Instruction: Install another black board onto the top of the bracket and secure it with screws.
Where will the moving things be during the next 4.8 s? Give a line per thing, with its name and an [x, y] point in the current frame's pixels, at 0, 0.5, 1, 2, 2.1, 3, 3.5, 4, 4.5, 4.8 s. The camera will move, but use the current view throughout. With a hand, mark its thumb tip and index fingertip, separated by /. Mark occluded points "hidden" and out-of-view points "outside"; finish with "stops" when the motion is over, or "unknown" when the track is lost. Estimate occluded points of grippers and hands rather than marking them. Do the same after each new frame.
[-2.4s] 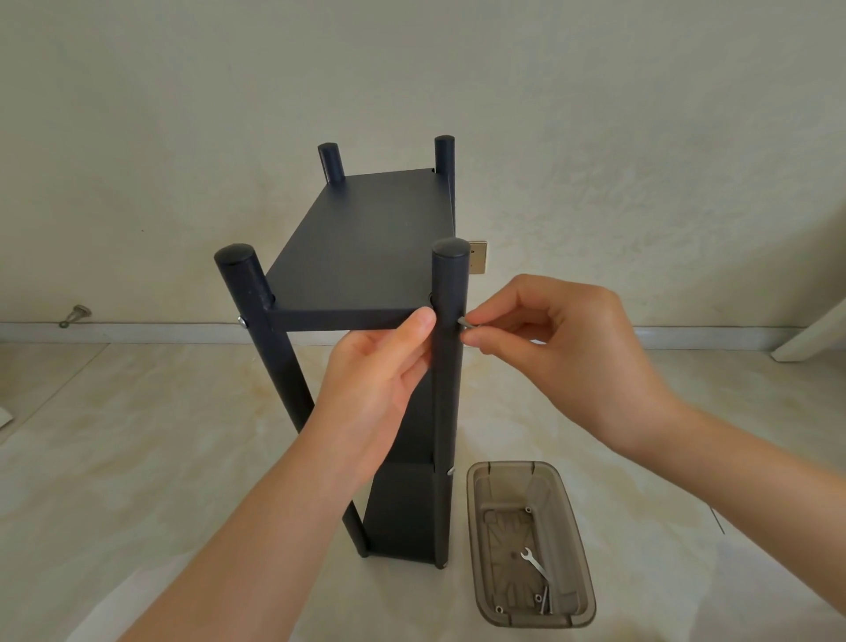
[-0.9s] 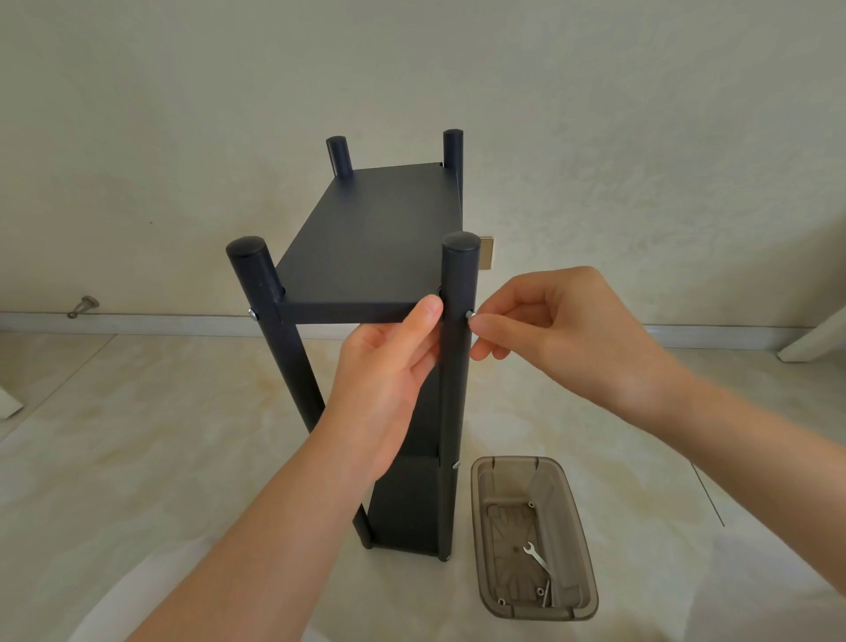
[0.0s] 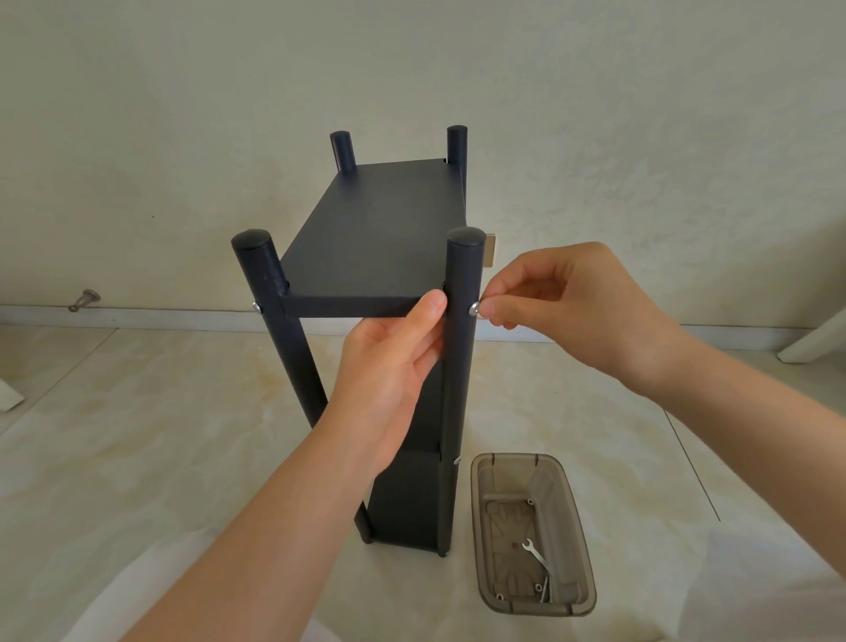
black three-tier shelf rack: [397, 355] [400, 360] [400, 360] [389, 355] [389, 356] [397, 353] [413, 341] [421, 336] stops
left hand: [439, 299]/[455, 294] [417, 303]/[413, 341] [471, 310]/[438, 282] [463, 302]/[444, 274] [462, 304]/[443, 276] [458, 301]/[435, 272] [456, 297]/[431, 279] [463, 295]/[433, 282] stops
right hand: [478, 308]/[483, 311] [471, 314]/[441, 271] [470, 317]/[440, 277] [449, 264]/[417, 299] [447, 266]/[416, 302] [500, 445]/[498, 457] [508, 539]/[505, 545] [501, 589]/[498, 582] [506, 589]/[495, 576] [513, 591]/[499, 576]

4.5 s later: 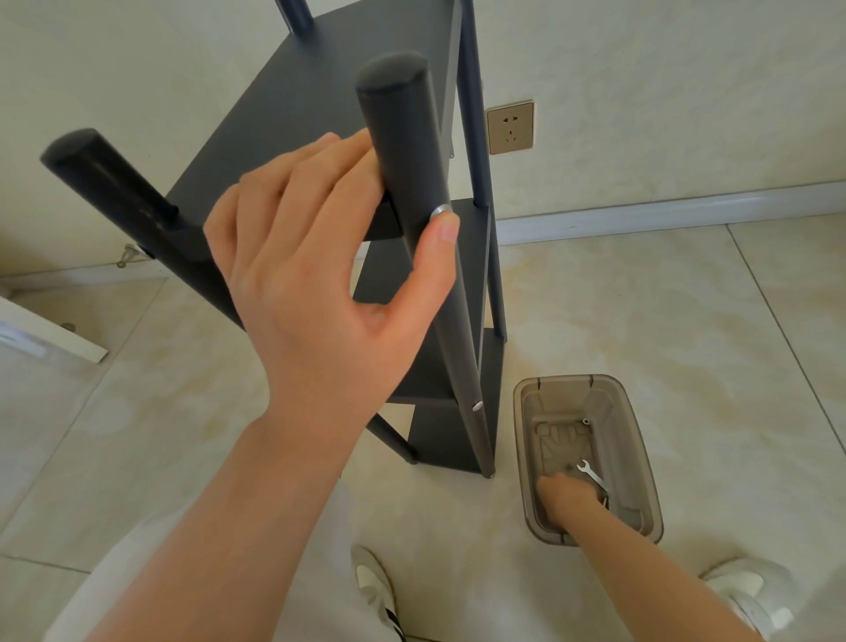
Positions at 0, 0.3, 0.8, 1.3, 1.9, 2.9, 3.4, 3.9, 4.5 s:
black three-tier shelf rack: [383, 265] [382, 267] [383, 270] [388, 269] [381, 267] [270, 313] [227, 333] [283, 354] [331, 359]
translucent gray plastic box: [586, 458] [586, 458] [586, 458] [601, 455] [636, 409] stops
left hand: [421, 198]/[390, 183] [425, 195]/[393, 180] [424, 195]/[395, 177] [422, 197]/[390, 179] [427, 195]/[405, 175] [208, 195]/[213, 155] [54, 210]/[98, 216] [82, 325]/[70, 312] [177, 382]/[179, 373]
right hand: [561, 507]/[549, 492] [568, 508]/[553, 493] [550, 466]/[551, 473] [589, 419]/[598, 437] [586, 329]/[581, 332] [344, 276]/[340, 282] [275, 255]/[276, 264] [282, 308]/[284, 302] [308, 348]/[308, 340]

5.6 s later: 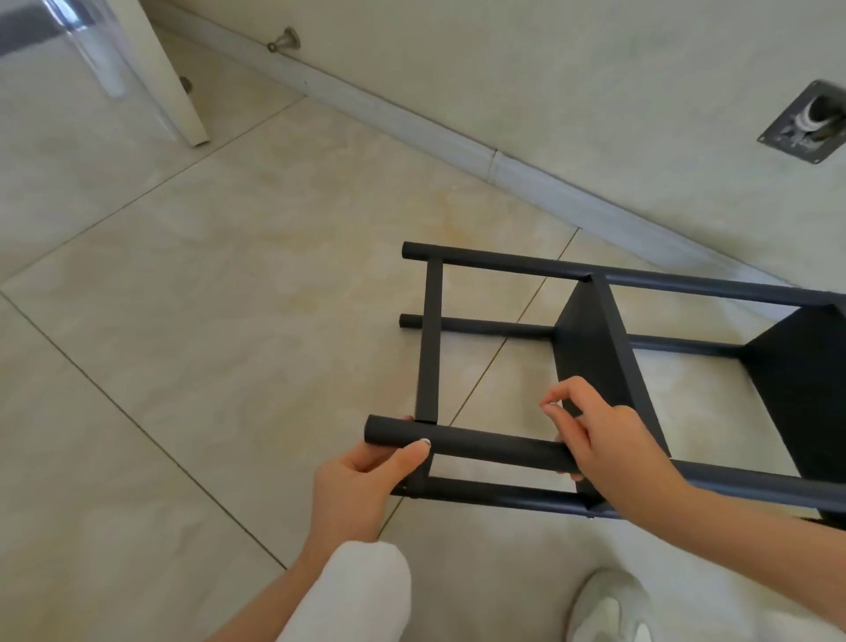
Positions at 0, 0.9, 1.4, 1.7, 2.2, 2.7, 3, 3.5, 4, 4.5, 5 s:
black three-tier shelf rack: [601, 390] [592, 378] [591, 374] [588, 377] [586, 383] [586, 387] [586, 387] [585, 388] [586, 386] [586, 377] [590, 375]
silver screw: hidden hidden [423, 461] [422, 462] [420, 469] [418, 476] stops
left hand: [424, 442]/[417, 427] [426, 475]/[400, 462] [428, 468]/[409, 454] [437, 472]/[404, 455] [431, 478]/[402, 453] [431, 481]/[406, 433] [433, 481]/[442, 382] [433, 484]/[443, 396] [433, 482]/[446, 386] [432, 481]/[442, 393] [434, 481]/[439, 399]
right hand: [542, 415]/[543, 408] [510, 382]/[505, 373] [454, 263]/[454, 267] [435, 255]/[435, 259] [431, 256]/[428, 259] [426, 262]/[426, 266] [427, 260]/[426, 262] [426, 237]/[429, 244] [433, 232]/[432, 238] [445, 310]/[444, 313] [448, 440]/[445, 438]

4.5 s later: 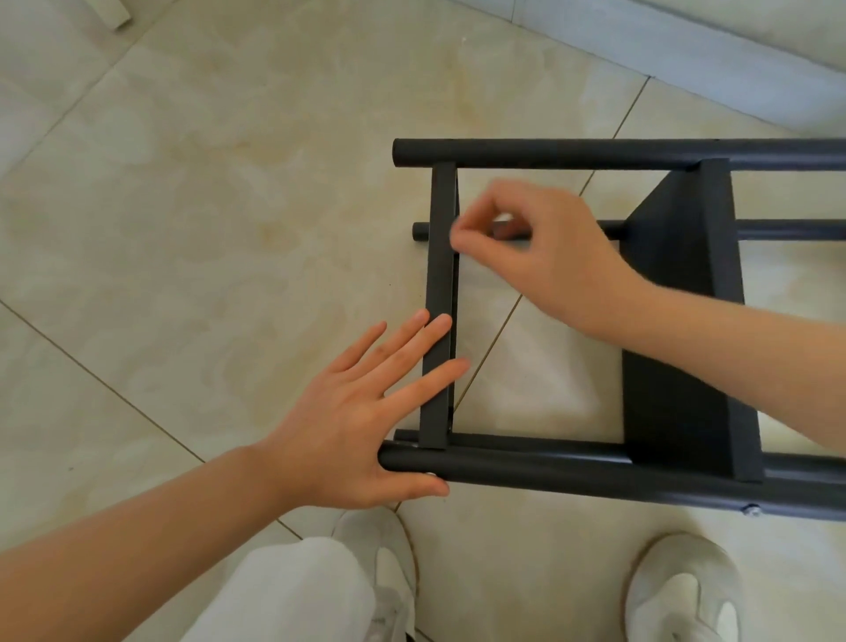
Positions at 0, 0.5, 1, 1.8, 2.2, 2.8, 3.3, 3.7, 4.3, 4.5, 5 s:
left hand: [454, 471]/[460, 350] [457, 472]/[458, 358] [458, 472]/[458, 363] [457, 471]/[457, 372] stops
right hand: [455, 230]/[454, 233] [473, 419]/[467, 418] [471, 463]/[458, 460] [443, 420]/[432, 423] [438, 428]/[428, 429] [432, 429]/[430, 440] [430, 431]/[429, 444] [429, 433]/[423, 441] [435, 434]/[431, 449] [430, 434]/[427, 445] [431, 435]/[423, 446]

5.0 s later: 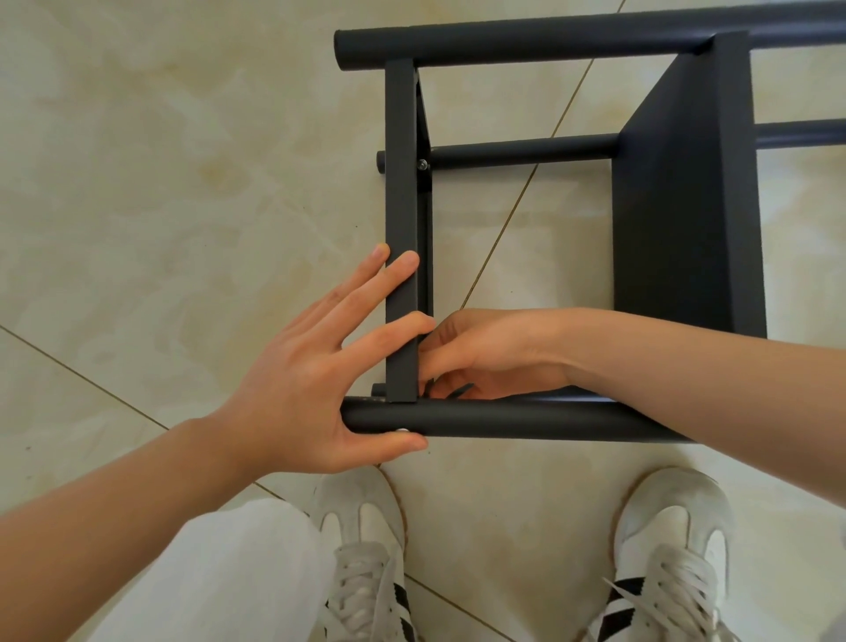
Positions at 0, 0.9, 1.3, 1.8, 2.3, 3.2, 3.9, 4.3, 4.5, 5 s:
right hand: [405, 387]/[399, 398] [410, 387]/[402, 401] [410, 385]/[398, 397] [413, 386]/[407, 397] [415, 387]/[410, 398] [410, 389]/[405, 400] [413, 385]/[413, 395] [412, 387]/[403, 396] [416, 391]/[403, 400] [422, 386]/[413, 400]

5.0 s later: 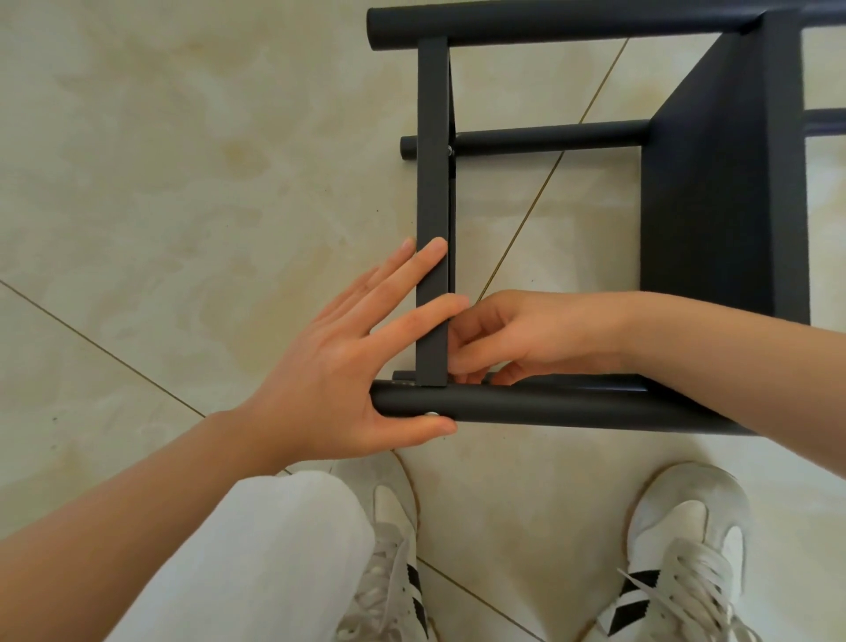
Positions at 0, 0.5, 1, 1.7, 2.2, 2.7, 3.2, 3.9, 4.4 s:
black three-tier shelf rack: [723, 216] [729, 210] [741, 207] outside hidden hidden hidden hidden hidden
silver screw: [432, 413] hidden hidden [445, 98] hidden hidden hidden hidden hidden
left hand: [458, 408]/[458, 295] [465, 425]/[429, 315] [459, 391]/[418, 293] [573, 11]/outside unknown
right hand: [444, 370]/[433, 384] [477, 365]/[442, 361] [492, 412]/[461, 386] [550, 175]/[449, 98] unknown

